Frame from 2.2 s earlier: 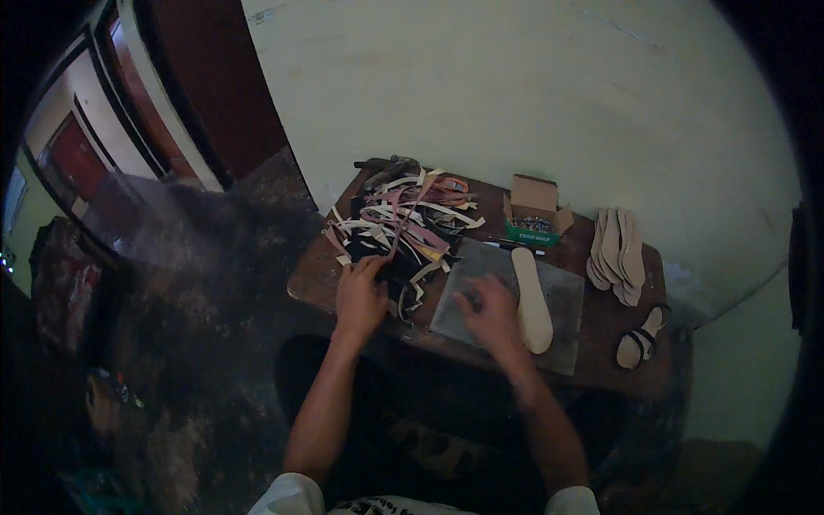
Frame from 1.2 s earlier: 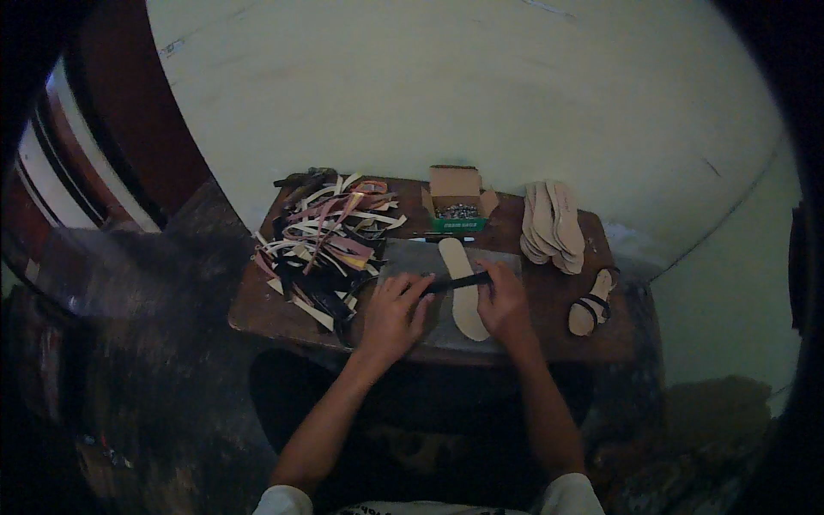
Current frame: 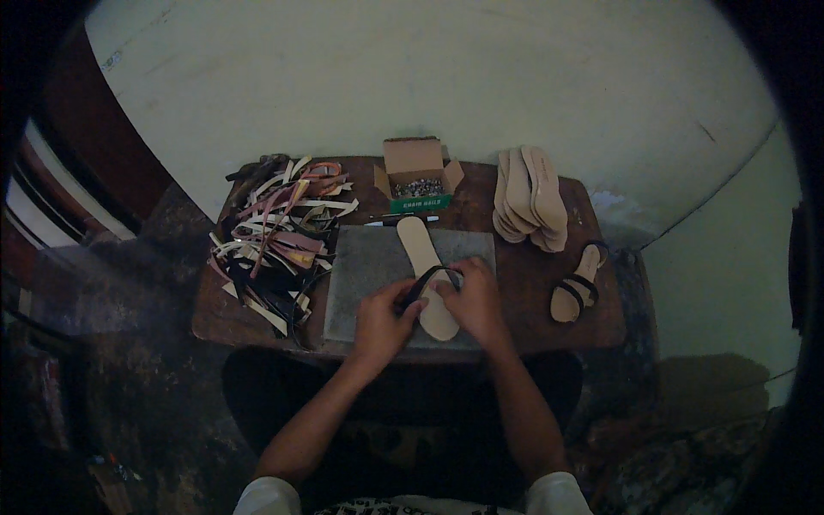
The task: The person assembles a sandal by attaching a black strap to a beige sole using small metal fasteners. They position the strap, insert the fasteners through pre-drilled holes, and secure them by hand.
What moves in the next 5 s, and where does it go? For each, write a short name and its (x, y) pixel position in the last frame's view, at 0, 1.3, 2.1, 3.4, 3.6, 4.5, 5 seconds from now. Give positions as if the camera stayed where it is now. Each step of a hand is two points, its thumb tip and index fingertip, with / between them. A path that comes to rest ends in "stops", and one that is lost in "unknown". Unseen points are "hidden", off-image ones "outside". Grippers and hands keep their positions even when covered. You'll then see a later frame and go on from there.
beige sandal sole: (429, 279) (435, 273) (431, 270) (427, 280) (439, 290) (446, 311) (443, 325)
black sandal strap: (431, 272) (436, 272) (433, 272) (427, 292) (441, 300) (463, 257) (428, 281)
left hand: (424, 305)/(412, 284) (419, 306)/(409, 287) (409, 299)/(406, 288) (413, 307)/(407, 285) (419, 321)/(417, 296) (428, 322)/(423, 286) (415, 302)/(412, 278)
right hand: (441, 287)/(453, 268) (441, 285)/(444, 269) (436, 285)/(438, 265) (466, 286)/(461, 264) (465, 277)/(464, 258) (452, 274)/(453, 267) (442, 289)/(445, 269)

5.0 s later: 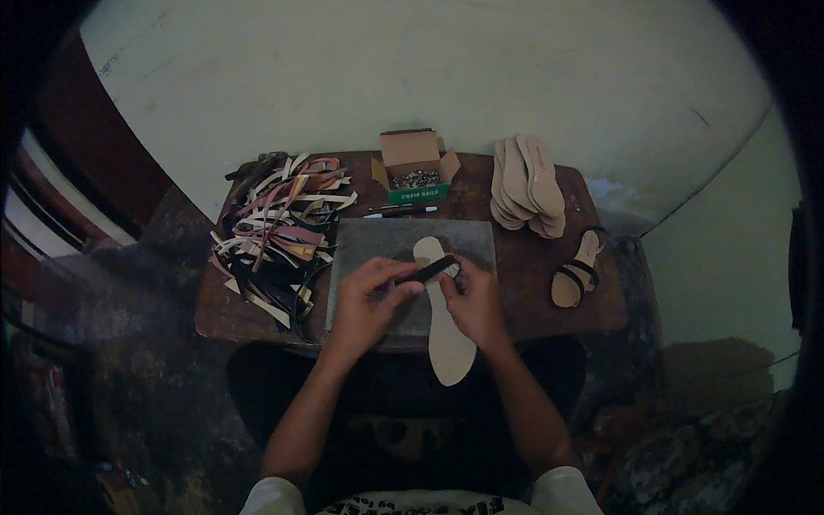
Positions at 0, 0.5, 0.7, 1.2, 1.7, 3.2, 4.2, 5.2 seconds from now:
beige sandal sole: (445, 313) (446, 310) (444, 309) (443, 308) (445, 309) (395, 302) stops
black sandal strap: (429, 269) (427, 249) (425, 250) (423, 254) (425, 253) (401, 246) (406, 239) (397, 236)
left hand: (416, 290)/(413, 266) (408, 277)/(405, 258) (405, 274)/(402, 257) (401, 272)/(399, 254) (402, 273)/(398, 255) (388, 266)/(375, 253) (386, 263)/(374, 249) (376, 262)/(373, 253)
right hand: (443, 277)/(446, 258) (438, 281)/(442, 255) (437, 281)/(442, 255) (439, 279)/(445, 253) (443, 277)/(446, 255) (415, 262)/(421, 240) (426, 185)/(427, 185) (401, 272)/(403, 265)

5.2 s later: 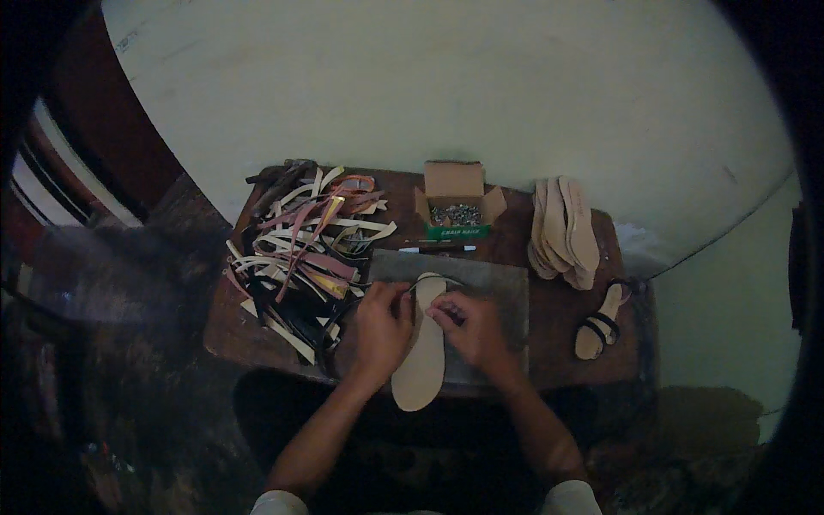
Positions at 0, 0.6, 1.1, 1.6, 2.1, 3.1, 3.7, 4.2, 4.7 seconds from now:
beige sandal sole: (424, 344) (429, 350) (431, 345) (427, 349) (431, 358) (431, 360) (420, 359) stops
black sandal strap: (434, 276) (439, 278) (439, 278) (429, 277) (433, 285) (441, 281) (450, 258) stops
left hand: (410, 300)/(407, 290) (431, 327)/(416, 310) (435, 339)/(421, 305) (434, 333)/(419, 303) (436, 329)/(431, 312) (437, 332)/(434, 321) (438, 335)/(436, 324) (436, 338)/(432, 331) (434, 340)/(431, 332)
right hand: (434, 313)/(436, 305) (443, 321)/(437, 314) (447, 321)/(441, 311) (443, 320)/(440, 311) (445, 327)/(442, 318) (450, 327)/(450, 309) (457, 330)/(449, 299) (452, 336)/(452, 314) (454, 337)/(452, 317)

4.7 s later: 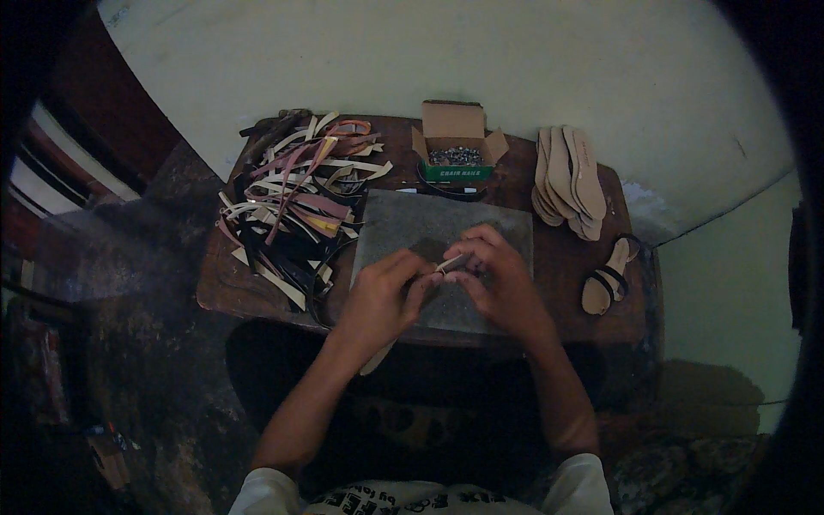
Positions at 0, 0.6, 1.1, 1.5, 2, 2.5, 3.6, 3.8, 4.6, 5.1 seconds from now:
beige sandal sole: (417, 304) (413, 308) (411, 311) (422, 302) (413, 308) (424, 306) (434, 305) (439, 303) (445, 283) (448, 265)
small metal tack: (435, 272) (435, 273) (436, 271) (438, 275) (434, 275) (439, 271) hidden hidden hidden (479, 230)
left hand: (431, 281)/(428, 273) (427, 286)/(426, 279) (430, 285)/(428, 277) (433, 287)/(433, 276) (431, 287)/(430, 277) (435, 278)/(434, 271) (441, 279)/(436, 273) (444, 280)/(437, 274) (454, 258)/(446, 253) (442, 198)/(438, 189)
right hand: (452, 280)/(451, 256) (448, 279)/(450, 262) (450, 275)/(451, 259) (458, 280)/(453, 266) (451, 282)/(447, 269) (449, 280)/(445, 264) (459, 276)/(456, 267) (460, 279)/(457, 269) (468, 256)/(474, 238) (489, 232)/(496, 212)

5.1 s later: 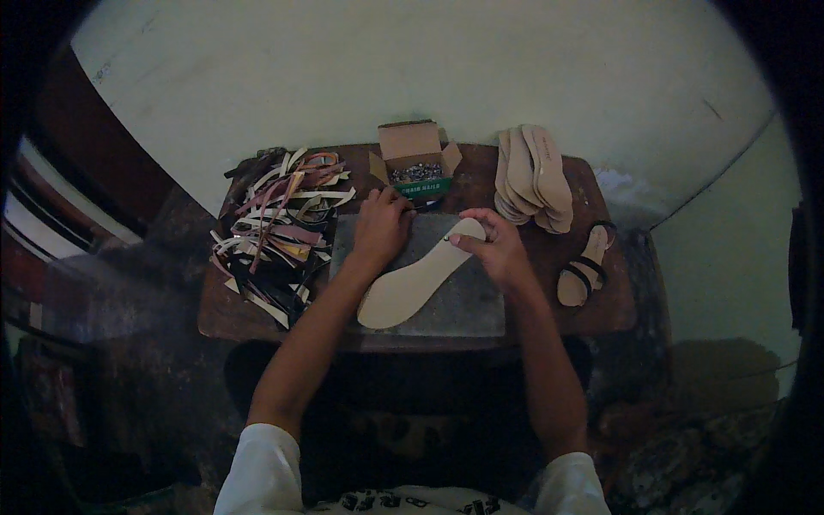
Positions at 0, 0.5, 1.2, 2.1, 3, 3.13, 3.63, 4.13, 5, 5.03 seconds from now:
beige sandal sole: (421, 276) (421, 281) (418, 303) (416, 306) (411, 306) (414, 306) (414, 306) (416, 305) (420, 311) (419, 311)
black sandal strap: (422, 206) (408, 222) (422, 249) (418, 250) (415, 236) (419, 236) (412, 240) (418, 242) (419, 220) (420, 220)
small metal tack: (447, 239) (434, 243) hidden (411, 262) (401, 263) (407, 261) (402, 261) (405, 260) hidden hidden
left hand: (413, 214)/(409, 206) (384, 236)/(388, 225) (413, 264)/(411, 251) (394, 272)/(391, 252) (398, 271)/(394, 245) (399, 271)/(397, 245) (399, 271)/(398, 253) (400, 272)/(401, 250) (403, 266)/(395, 254) (403, 266)/(394, 254)
right hand: (455, 240)/(462, 220) (444, 239)/(448, 224) (435, 255)/(435, 230) (436, 252)/(442, 232) (436, 242)/(434, 234) (437, 243)/(438, 239) (431, 255)/(435, 247) (429, 257)/(434, 244) (424, 265)/(450, 219) (424, 265)/(450, 219)

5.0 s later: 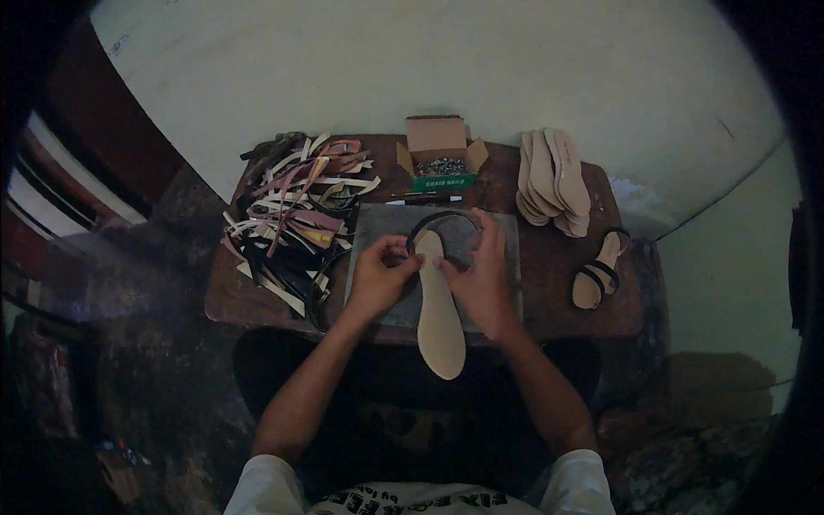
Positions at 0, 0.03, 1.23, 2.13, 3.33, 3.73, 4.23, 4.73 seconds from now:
beige sandal sole: (438, 305) (437, 305) (436, 267) (440, 287) (452, 290) stops
black sandal strap: (442, 214) (442, 214) (430, 235) (432, 239) (445, 235) (436, 238) (428, 242) (427, 239)
left hand: (422, 259)/(413, 247) (421, 259)/(412, 247) (415, 269)/(410, 251) (432, 266)/(421, 268) (430, 275)/(428, 261) (427, 271)/(429, 261) (424, 268)/(421, 252) (423, 261)/(423, 251)
right hand: (444, 259)/(473, 215) (444, 259)/(473, 214) (447, 278)/(436, 259) (442, 269)/(441, 260) (449, 263)/(448, 249) (448, 266)/(446, 242) (443, 268)/(444, 246) (441, 268)/(443, 257)

